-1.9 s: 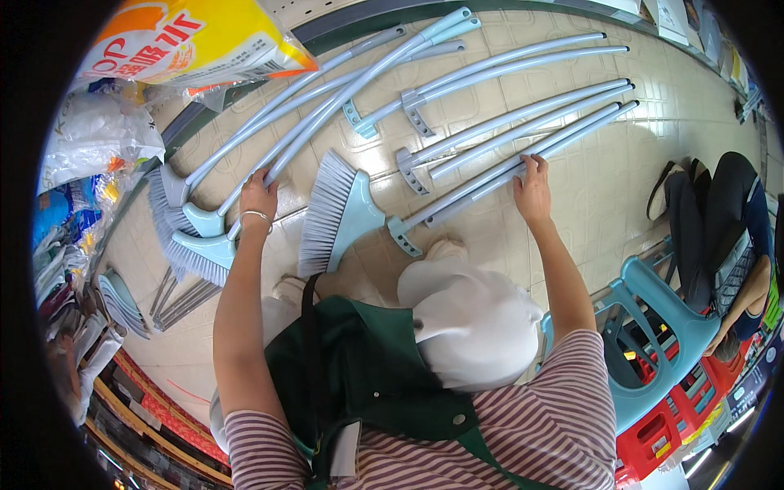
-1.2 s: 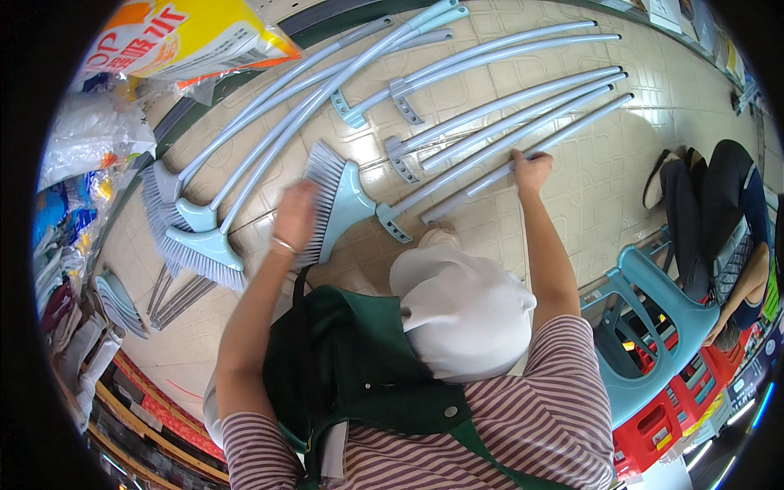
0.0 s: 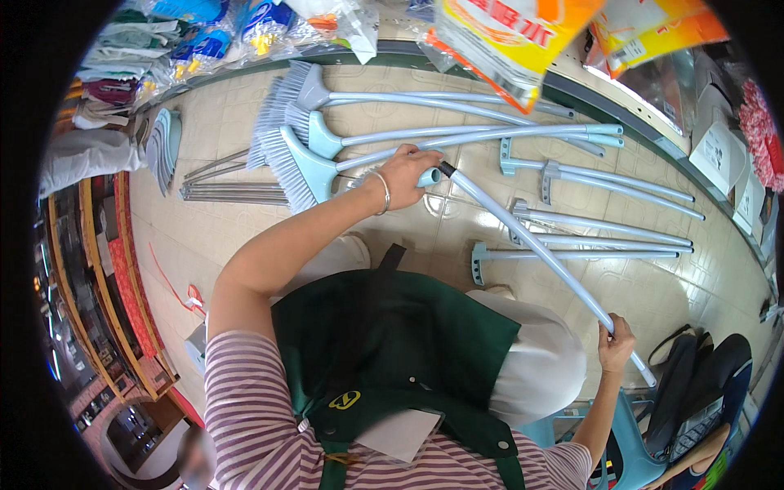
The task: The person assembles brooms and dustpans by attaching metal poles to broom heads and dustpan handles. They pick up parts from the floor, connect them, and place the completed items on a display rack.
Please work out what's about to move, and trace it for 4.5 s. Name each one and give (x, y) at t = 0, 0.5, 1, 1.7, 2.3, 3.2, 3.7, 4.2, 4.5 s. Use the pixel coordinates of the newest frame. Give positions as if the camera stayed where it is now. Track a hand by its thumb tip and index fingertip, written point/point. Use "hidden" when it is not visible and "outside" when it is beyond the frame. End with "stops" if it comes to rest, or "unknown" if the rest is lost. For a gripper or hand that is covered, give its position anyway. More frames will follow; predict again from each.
blue-grey broom pole: (549, 257) (547, 229) (477, 167) (453, 177) (456, 180) (462, 202) (462, 168) (484, 171) (486, 166)
light blue broom head: (419, 171) (323, 164) (251, 159) (240, 163) (234, 203) (235, 200) (272, 173) (319, 185) (314, 184)
bunch of blue and grey brooms: (410, 120) (410, 120) (410, 120) (410, 120) (410, 120) (410, 120) (410, 120) (433, 129) (448, 136)
left hand: (414, 184)/(438, 164) (375, 176)/(393, 156) (300, 157)/(316, 133) (277, 165)/(285, 139) (272, 188)/(286, 169) (272, 189)/(284, 172) (305, 186)/(299, 165) (417, 119)/(429, 94) (407, 137)/(418, 131)
right hand: (605, 322)/(609, 319) (628, 282)/(636, 271) (565, 213)/(572, 196) (504, 214)/(519, 209) (470, 199)/(492, 195) (452, 214)/(467, 205) (463, 174)/(462, 161) (451, 164)/(463, 173) (456, 142)/(453, 143)

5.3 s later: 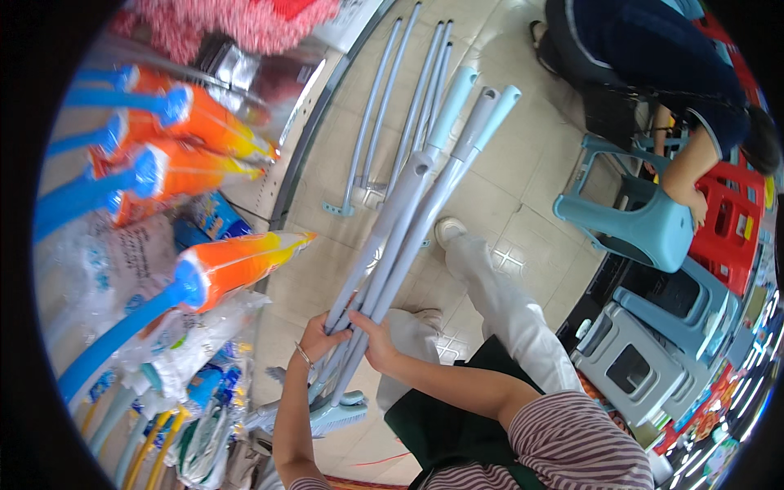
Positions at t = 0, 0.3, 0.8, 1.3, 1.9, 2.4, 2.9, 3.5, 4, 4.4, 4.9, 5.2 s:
bunch of blue and grey brooms: (370, 288) (334, 272) hidden hidden hidden hidden hidden hidden hidden hidden hidden hidden
left hand: (349, 333)/(348, 314) (335, 367)/(326, 333) unknown
right hand: (351, 313)/(348, 303) (323, 384)/(322, 330) unknown

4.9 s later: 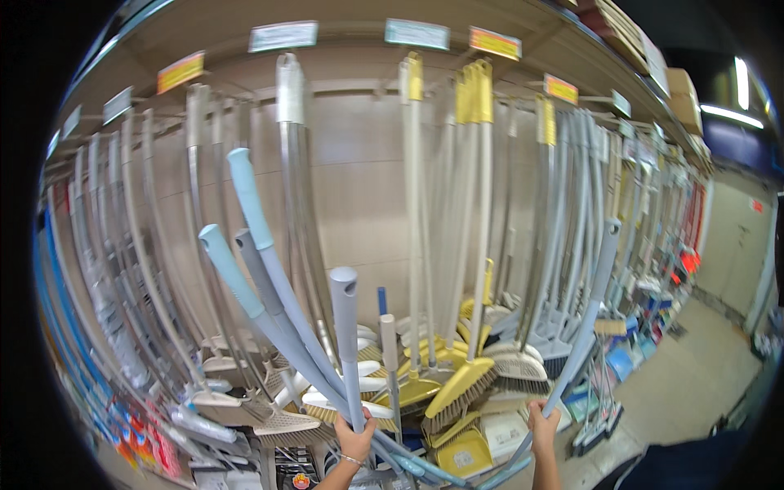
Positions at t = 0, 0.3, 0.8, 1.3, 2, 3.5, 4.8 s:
blue-grey broom pole: (564, 380) (535, 372) (484, 393) (480, 415) (567, 374) (649, 374) (691, 326)
light blue broom head: hidden hidden hidden hidden (469, 461) (575, 440) (646, 361)
bunch of blue and grey brooms: (337, 394) (320, 419) (366, 425) (441, 435) (296, 455) (338, 437) (511, 360)
left hand: (373, 418)/(360, 411) (350, 435)/(335, 430) (384, 446)/(363, 432) (437, 459)/(424, 445) (330, 465)/(317, 460) (366, 442)/(352, 432) (527, 366)/(519, 362)
right hand: (531, 402)/(528, 406) (504, 400)/(501, 404) (454, 423)/(452, 419) (451, 438)/(447, 424) (573, 345)/(568, 343) (635, 376)/(634, 374) (682, 321)/(678, 325)

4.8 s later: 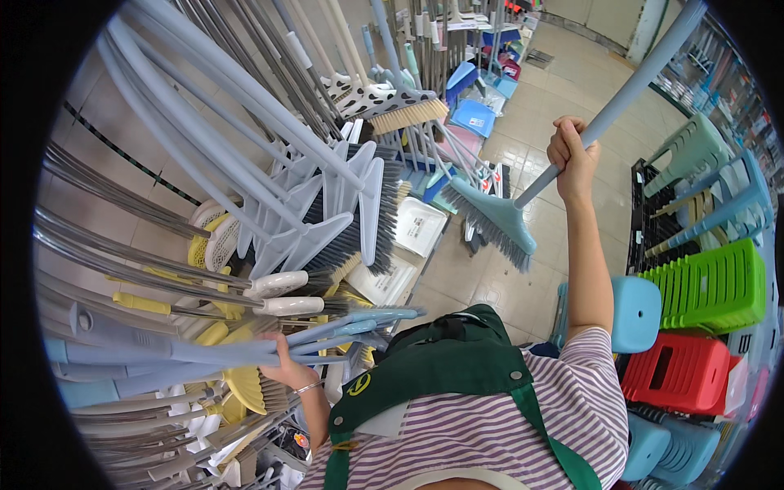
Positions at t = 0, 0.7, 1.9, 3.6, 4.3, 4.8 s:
blue-grey broom pole: (594, 132) (537, 40) (563, 24) outside (528, 21) (460, 90)
light blue broom head: (496, 220) (487, 132) (492, 93) (519, 100) (516, 108) (543, 105)
bunch of blue and grey brooms: (251, 353) (366, 351) (410, 302) (394, 304) (406, 317) (422, 203)
left hand: (279, 335)/(267, 334) (377, 320)/(360, 331) (423, 269)/(404, 281) (420, 272)/(399, 284) (389, 324)/(363, 332) (411, 183)/(377, 202)
right hand: (564, 120)/(556, 125) (522, 38)/(517, 43) (565, 12)/(562, 16) (534, 4)/(520, 4) (533, 4)/(522, 4) (481, 111)/(462, 106)

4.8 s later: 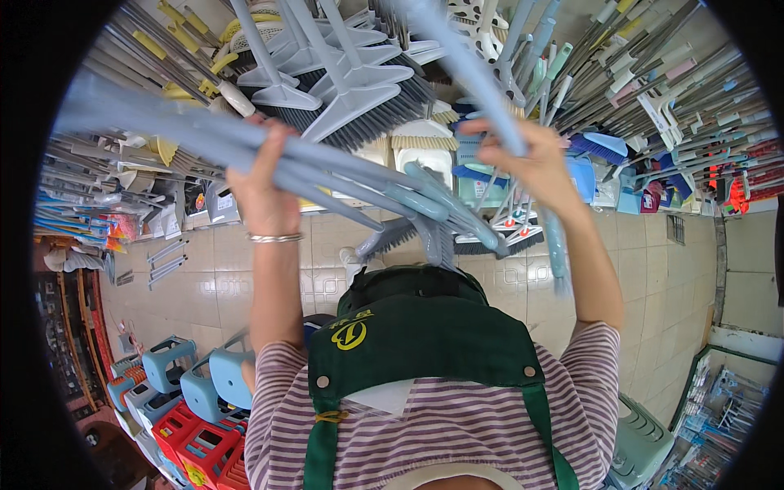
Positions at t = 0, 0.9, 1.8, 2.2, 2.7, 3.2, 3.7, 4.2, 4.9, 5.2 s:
blue-grey broom pole: (496, 110) (668, 163) (620, 163) (612, 163) (595, 142) (612, 121) (610, 119) (612, 143) (578, 150) (602, 190)
light blue broom head: (555, 245) (554, 233) (547, 258) (530, 247) (501, 263) (519, 259) (519, 258) (513, 274) (491, 256) hidden
bunch of blue and grey brooms: (282, 157) (298, 118) (292, 100) (317, 86) (495, 61) (521, 54) (514, 51) (567, 100) (559, 120) (577, 171)
left hand: (277, 132)/(258, 119) (302, 72)/(288, 67) (255, 82)/(286, 14) (298, 64)/(320, 23) (508, 83)/(498, 68) (537, 100)/(530, 81) (533, 116)/(535, 96) (561, 152)/(567, 132) (549, 178)/(549, 146) (548, 205)/(551, 166)
right hand: (483, 156)/(475, 127) (686, 146)/(680, 122) (616, 141)/(607, 117) (600, 147)/(591, 128) (551, 159)/(552, 148) (559, 162)/(558, 152) (551, 170)/(553, 158) (544, 196)/(550, 184) (504, 204)/(514, 190) (509, 208)/(519, 191)

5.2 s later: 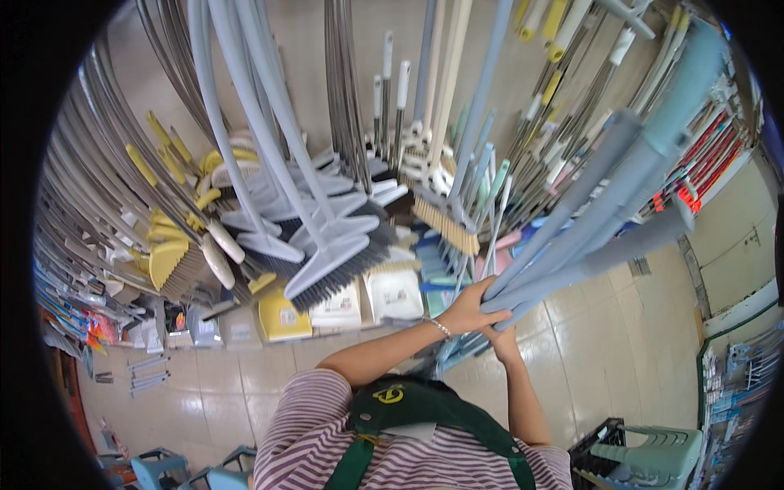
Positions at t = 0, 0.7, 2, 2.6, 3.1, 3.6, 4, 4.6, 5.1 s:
blue-grey broom pole: (551, 284) (599, 390) (603, 277) (578, 237) (567, 248) (570, 247) (569, 248) (564, 259) (564, 259)
bunch of blue and grey brooms: (527, 279) (578, 371) (594, 274) (562, 248) (547, 255) (540, 258) (535, 263) (537, 259) (530, 257)
left hand: (507, 318)/(505, 285) (572, 376)/(583, 353) (594, 284)/(590, 271) (570, 253)/(555, 248) (550, 261)/(543, 258) (539, 255)/(525, 248) (531, 267)/(513, 266) (534, 254)/(527, 251) (529, 266)/(513, 262)
right hand: (477, 323)/(483, 305) (543, 378)/(550, 366) (579, 291)/(578, 284) (563, 250)/(558, 249) (563, 244)/(561, 241) (565, 244)/(563, 239) (564, 242)/(563, 236) (568, 253)/(568, 244) (578, 271)/(575, 263)

